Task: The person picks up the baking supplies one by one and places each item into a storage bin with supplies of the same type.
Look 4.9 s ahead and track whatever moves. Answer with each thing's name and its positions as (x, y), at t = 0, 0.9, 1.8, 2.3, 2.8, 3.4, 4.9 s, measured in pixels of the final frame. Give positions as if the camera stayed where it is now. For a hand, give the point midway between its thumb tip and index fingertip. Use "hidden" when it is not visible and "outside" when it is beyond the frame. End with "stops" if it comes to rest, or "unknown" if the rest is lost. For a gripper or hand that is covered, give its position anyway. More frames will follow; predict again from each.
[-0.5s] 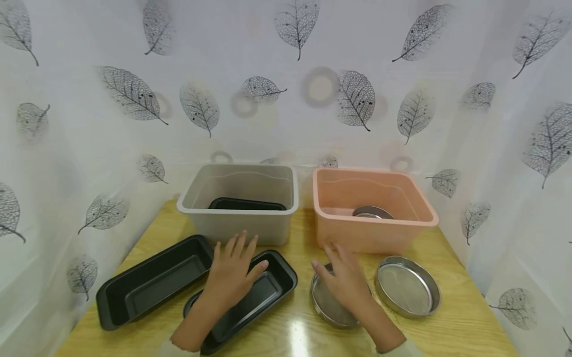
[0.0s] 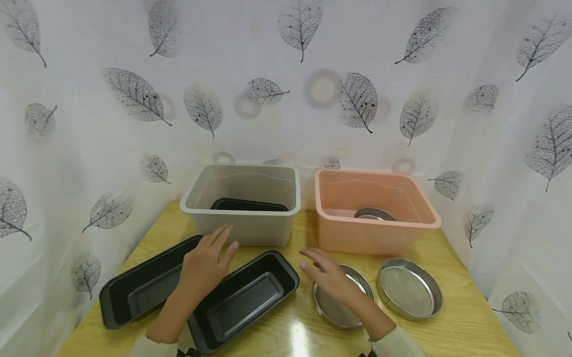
black rectangular loaf pan: (243, 301) (243, 301) (243, 301) (243, 301) (245, 302) (251, 298) (255, 243)
left hand: (233, 237) (181, 202) (184, 194) stops
right hand: (299, 257) (276, 247) (267, 257) (267, 256) (272, 259) (281, 259) (295, 208)

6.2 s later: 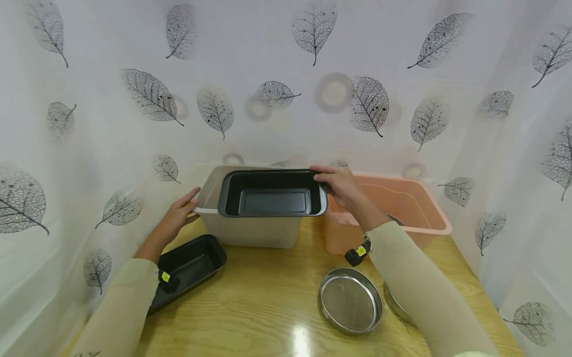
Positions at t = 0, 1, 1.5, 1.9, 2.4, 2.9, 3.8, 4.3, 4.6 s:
black rectangular loaf pan: (273, 194) (263, 192) (255, 196) (254, 198) (253, 202) (255, 205) stops
right hand: (311, 172) (298, 170) (288, 174) (282, 177) (279, 184) (278, 186) (276, 176) (271, 183) (264, 196)

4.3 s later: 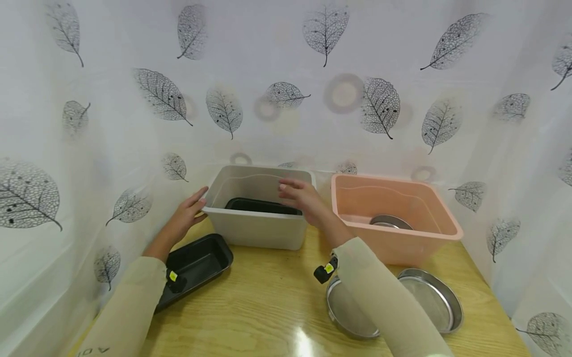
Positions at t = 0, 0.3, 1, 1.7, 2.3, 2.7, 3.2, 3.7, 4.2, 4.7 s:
right hand: (279, 184) (272, 197) (237, 233) (221, 238) (215, 242) (214, 241) (214, 246) (215, 247) (215, 248) (220, 246)

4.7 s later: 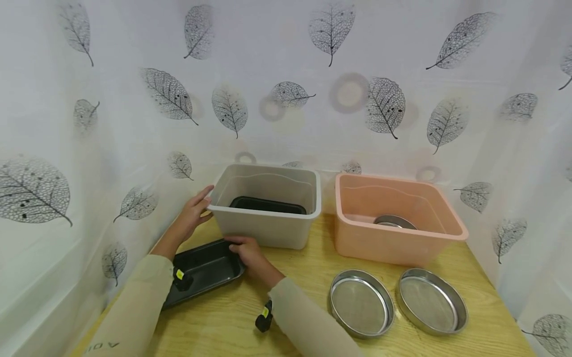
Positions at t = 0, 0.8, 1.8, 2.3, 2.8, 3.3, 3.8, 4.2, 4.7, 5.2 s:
black rectangular loaf pan: (194, 273) (216, 273) (249, 270) (253, 263) (259, 248) (273, 234) (281, 217) (282, 206) (281, 189) (277, 184)
right hand: (225, 244) (248, 238) (278, 235) (285, 226) (294, 211) (307, 197) (319, 184) (320, 176) (320, 165) (313, 161)

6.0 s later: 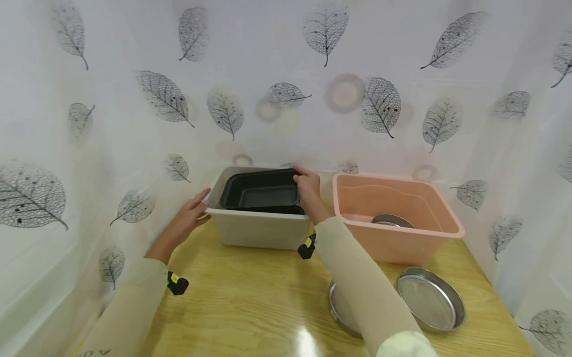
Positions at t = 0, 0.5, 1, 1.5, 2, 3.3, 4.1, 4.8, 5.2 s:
black rectangular loaf pan: (264, 192) (263, 198) (262, 200) (263, 204) stops
right hand: (294, 170) (289, 176) (284, 181) (284, 182) (283, 180) (287, 183) (362, 179) (417, 185) (442, 195)

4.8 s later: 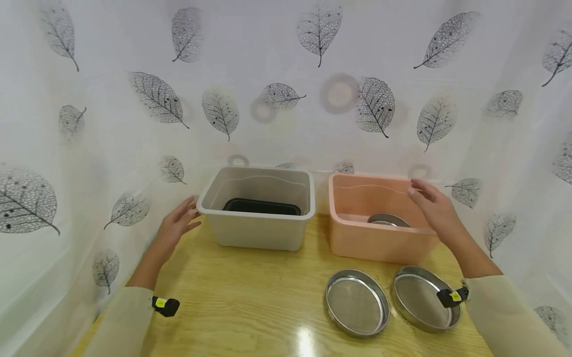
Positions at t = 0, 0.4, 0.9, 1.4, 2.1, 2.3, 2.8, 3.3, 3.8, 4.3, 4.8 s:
round metal sieve: (357, 302) (357, 302) (357, 302) (357, 302) (357, 302) (357, 302) (356, 303) (354, 297) (353, 298) (361, 290) (370, 269)
left hand: (192, 204) (198, 224) (242, 247) (292, 257) (334, 270) (341, 276) (342, 282) (336, 275) (335, 274) (339, 267) (346, 247)
right hand: (412, 184) (437, 194) (454, 212) (449, 218) stops

